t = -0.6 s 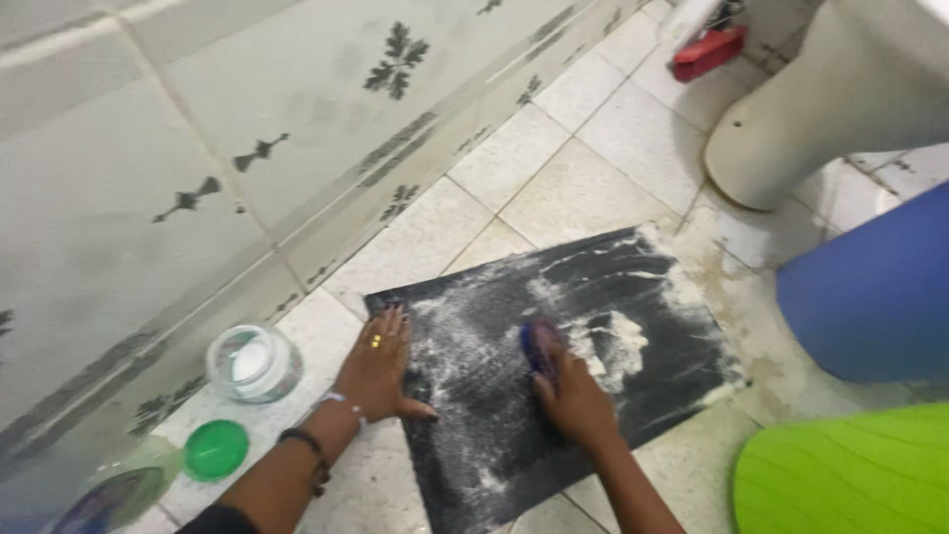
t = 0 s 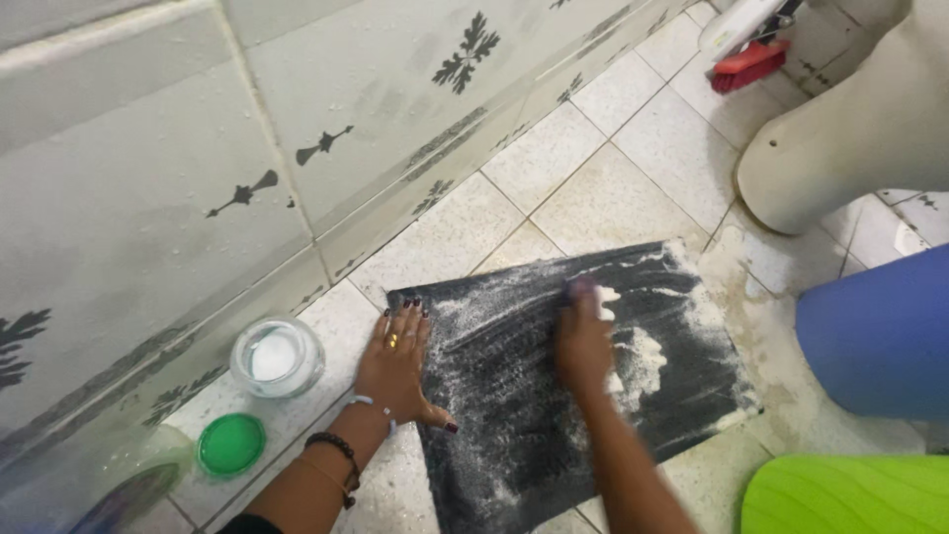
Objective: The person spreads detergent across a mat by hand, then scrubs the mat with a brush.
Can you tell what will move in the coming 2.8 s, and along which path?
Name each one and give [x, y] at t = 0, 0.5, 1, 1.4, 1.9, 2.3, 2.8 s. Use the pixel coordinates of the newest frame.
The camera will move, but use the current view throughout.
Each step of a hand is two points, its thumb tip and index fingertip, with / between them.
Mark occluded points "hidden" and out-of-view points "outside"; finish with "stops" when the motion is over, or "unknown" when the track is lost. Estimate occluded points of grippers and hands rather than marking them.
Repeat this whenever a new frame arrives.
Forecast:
purple scrub brush: [583, 306] [517, 292] [559, 280] [559, 285] [526, 347] [477, 394] [610, 365]
left hand: [452, 430]/[421, 318] [449, 425]/[416, 311] [447, 426]/[415, 312] [447, 420]/[415, 310] [439, 420]/[413, 309] [441, 411]/[417, 303] [485, 481]/[464, 391]
right hand: [577, 300]/[575, 295] [501, 300]/[515, 290] [533, 294]/[542, 268] [555, 284]/[558, 297] [525, 355]/[532, 367] [490, 406]/[488, 387] [591, 379]/[606, 362]

